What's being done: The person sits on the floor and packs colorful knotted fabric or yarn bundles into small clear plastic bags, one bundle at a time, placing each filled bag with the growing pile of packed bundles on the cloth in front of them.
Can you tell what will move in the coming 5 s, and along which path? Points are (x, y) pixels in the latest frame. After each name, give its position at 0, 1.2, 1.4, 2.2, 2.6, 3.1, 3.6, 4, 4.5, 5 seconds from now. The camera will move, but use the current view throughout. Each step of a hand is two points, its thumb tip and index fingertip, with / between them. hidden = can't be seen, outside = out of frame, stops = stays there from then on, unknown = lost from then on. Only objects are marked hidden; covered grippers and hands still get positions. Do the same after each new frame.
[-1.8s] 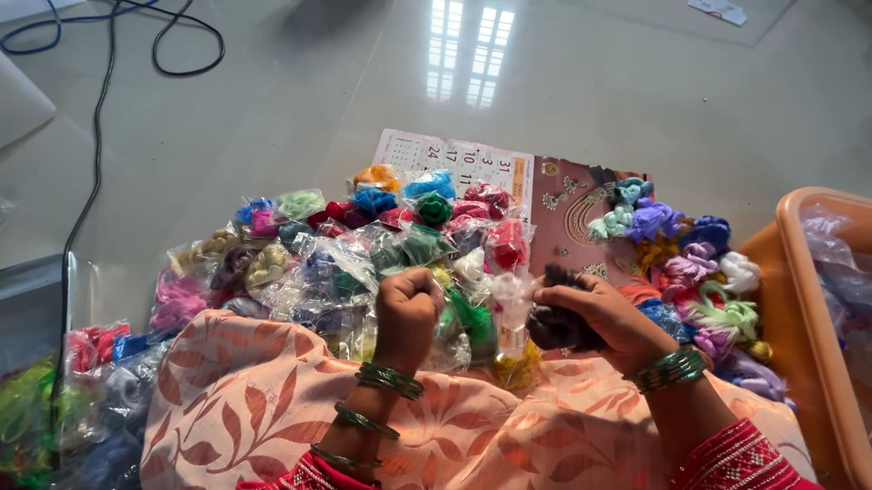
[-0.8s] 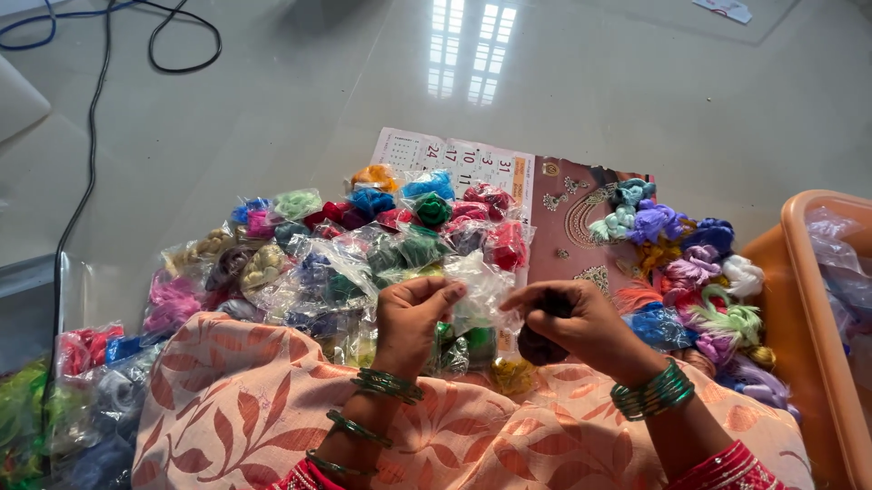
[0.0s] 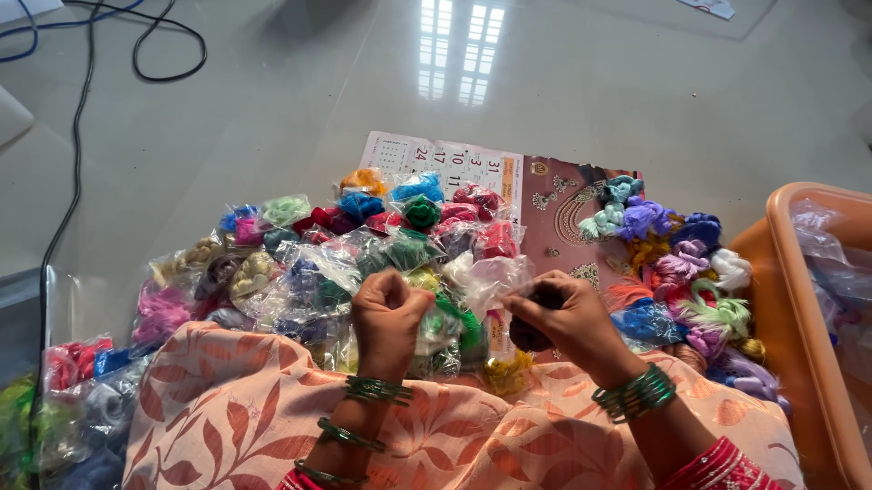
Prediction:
dark brown yarn bundle: (534, 323) (521, 330) (526, 311) (495, 316) (483, 327) (472, 342) (550, 298) (499, 302) (507, 301) (507, 301)
small clear plastic bag: (485, 286) (465, 313) (469, 326) (485, 338) (481, 339) (473, 334) (552, 294) (500, 299) (507, 299) (507, 299)
small clear plastic bag: (646, 323) (646, 323) (646, 323) (646, 323) (646, 323) (646, 323) (646, 323) (646, 323) (646, 323) (625, 291)
left hand: (425, 294)/(408, 305) (450, 300)/(441, 306) (457, 303)/(448, 307) (464, 301)/(469, 296) (463, 301)/(474, 297) (460, 299)/(473, 300) (437, 288)/(448, 279) (440, 292)/(450, 281) (447, 296)/(460, 290) (462, 309)/(471, 298)
right hand: (513, 303)/(515, 304) (506, 303)/(488, 298) (517, 290)/(496, 275) (477, 329)/(478, 294) (475, 334)/(466, 316) (461, 383)/(454, 345) (555, 281)/(552, 292) (506, 300)/(505, 278) (717, 291)/(711, 299) (624, 286)/(629, 288)

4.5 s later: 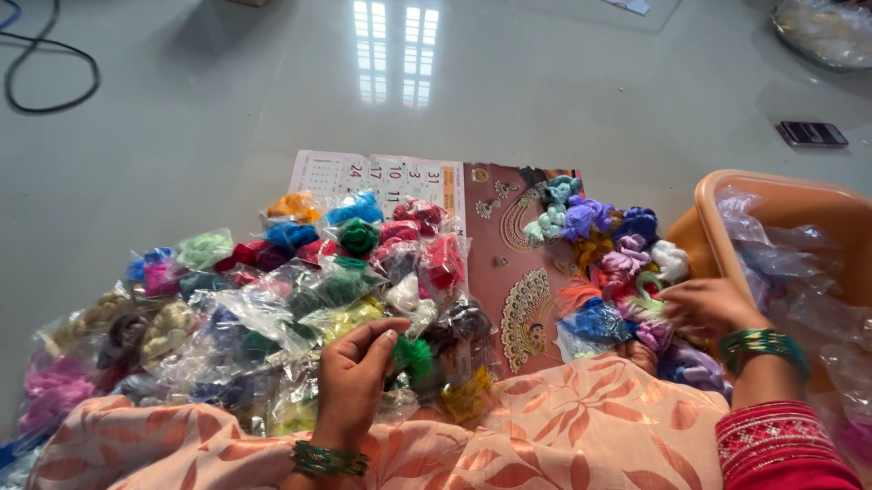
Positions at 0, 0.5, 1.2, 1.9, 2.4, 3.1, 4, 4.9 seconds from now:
small clear plastic bag: (590, 328) (575, 312) (391, 332) (385, 355) (397, 351) (400, 375) (410, 360) (429, 345)
left hand: (393, 334)/(407, 324) (411, 346)/(420, 332) (409, 333)/(414, 338) (401, 329)/(393, 352) (406, 329)/(392, 356) (403, 337)/(392, 365) (397, 332)/(412, 326) (396, 334)/(415, 335)
right hand: (665, 288)/(660, 295) (577, 294)/(582, 295) (446, 309)/(438, 296) (409, 373)/(406, 314) (430, 336)/(422, 309) (413, 358)/(408, 351) (437, 330)/(413, 316) (618, 251)/(631, 243)

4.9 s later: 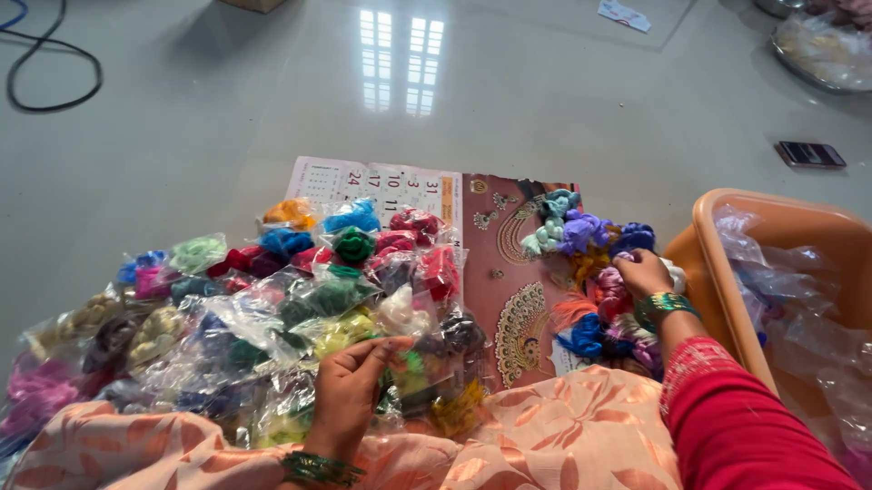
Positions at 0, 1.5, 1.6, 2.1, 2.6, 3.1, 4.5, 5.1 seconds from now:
small clear plastic bag: (420, 357) (403, 338) (403, 335) (410, 334) (404, 336) (412, 334) (418, 342) (422, 364)
lilac yarn bundle: (624, 264) (478, 282) (485, 298) (509, 345) (540, 359) stops
dusty pink yarn bundle: (612, 294) (612, 294) (612, 294) (612, 294) (612, 294) (612, 294) (456, 432) (433, 436)
left hand: (388, 343)/(408, 344) (389, 336)/(398, 334) (391, 335)/(398, 335) (389, 340)/(400, 336) (384, 340)/(396, 335) (392, 341)/(402, 335) (396, 342)/(410, 346) (433, 360)/(425, 346)
right hand: (616, 262)/(629, 253) (489, 255)/(475, 263) (493, 269)/(475, 278) (478, 327)/(475, 336) (598, 263)/(597, 267) (578, 245)/(576, 250) (444, 360)/(430, 371) (430, 373)/(427, 373)

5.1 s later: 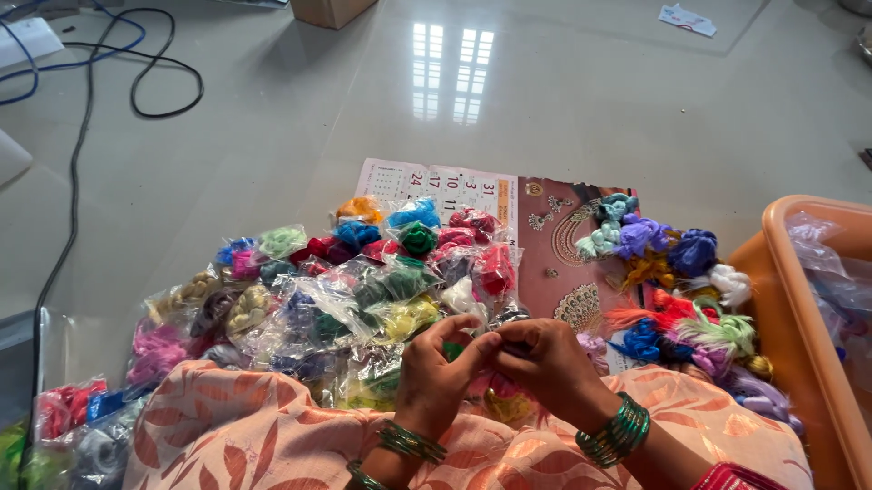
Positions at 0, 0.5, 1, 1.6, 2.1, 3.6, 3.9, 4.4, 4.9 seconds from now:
small clear plastic bag: (477, 340) (470, 347) (473, 366) (464, 376) (458, 382) (485, 375) (493, 379) stops
dusty pink yarn bundle: (499, 382) (507, 379) (525, 357) (505, 366) (497, 378) (499, 362) (501, 348) (505, 340) (497, 351)
left hand: (488, 336)/(479, 325) (461, 330)/(451, 350) (471, 345)/(466, 362) (475, 343)/(481, 347) (467, 342)/(463, 343) (476, 349)/(487, 360) (490, 358)/(485, 379) (475, 350)/(477, 371) (479, 355)/(484, 374)
right hand: (485, 348)/(480, 350) (488, 337)/(482, 340) (510, 313)/(488, 324) (497, 346)/(469, 342) (494, 367)/(468, 351) (497, 354)/(479, 337) (495, 341)/(498, 330) (497, 349)/(484, 330) (506, 352)/(493, 346)

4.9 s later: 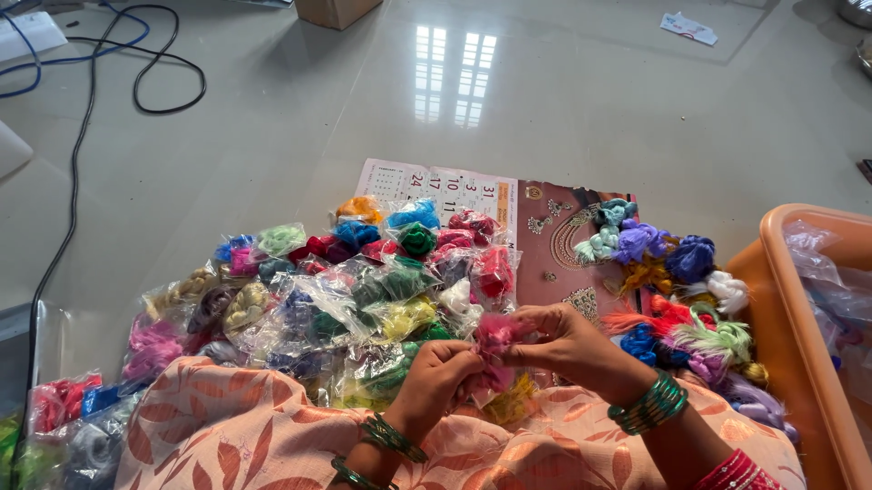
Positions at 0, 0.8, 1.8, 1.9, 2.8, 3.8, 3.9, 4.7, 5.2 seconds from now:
small clear plastic bag: (490, 377) (494, 374) (497, 365) (499, 363) (496, 364) (487, 343) (476, 333) (452, 327) (454, 332)
dusty pink yarn bundle: (496, 348) (490, 348) (499, 349) (497, 347) (494, 352) (484, 335) (474, 329) (451, 323) (452, 327)
left hand: (478, 354)/(484, 372) (472, 350)/(467, 372) (479, 351)/(480, 371) (481, 353)/(475, 377) (486, 361)/(481, 386) (482, 343)/(492, 345) (473, 336)/(482, 334) (457, 323)/(469, 319) (465, 337)/(469, 330)
right hand: (505, 351)/(492, 345) (493, 344)/(479, 330) (484, 344)/(466, 335) (481, 346)/(464, 336) (478, 345)/(461, 342) (500, 312)/(469, 309) (514, 301)/(487, 287) (486, 355)/(480, 319) (487, 346)/(486, 344)

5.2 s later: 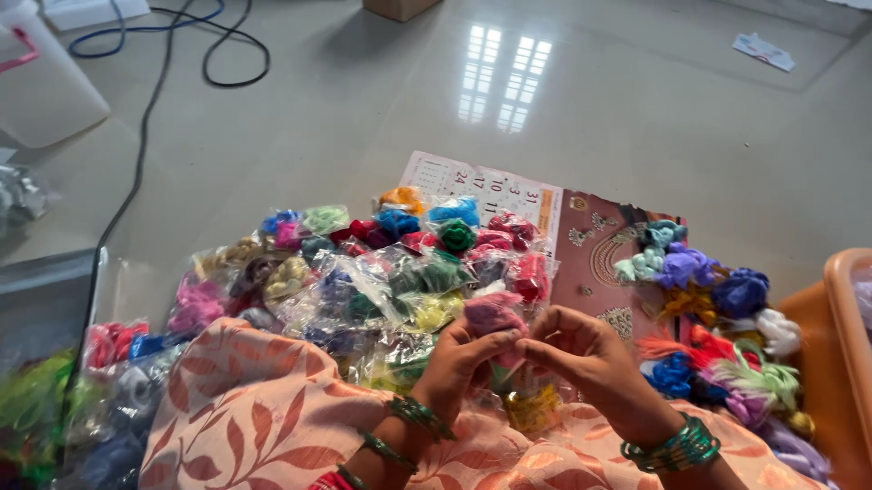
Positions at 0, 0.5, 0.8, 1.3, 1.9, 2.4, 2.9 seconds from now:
small clear plastic bag: (496, 328) (510, 330) (582, 283) (560, 231) (561, 240) stops
dusty pink yarn bundle: (495, 323) (509, 327) (582, 283) (560, 231) (561, 240) stops
small clear plastic bag: hidden hidden hidden hidden (495, 338) (528, 362) (556, 435)
left hand: (507, 334)/(511, 328) (518, 340)/(512, 340) (494, 331)/(495, 325) (475, 330)/(466, 299) (484, 318)/(466, 294) (517, 362)/(492, 334) (534, 414)/(518, 407)
right hand: (530, 345)/(528, 344) (544, 339)/(538, 339) (599, 290)/(601, 291) (552, 240)/(561, 229) (483, 357)/(505, 326) (545, 373)/(551, 361) (566, 469)/(585, 438)

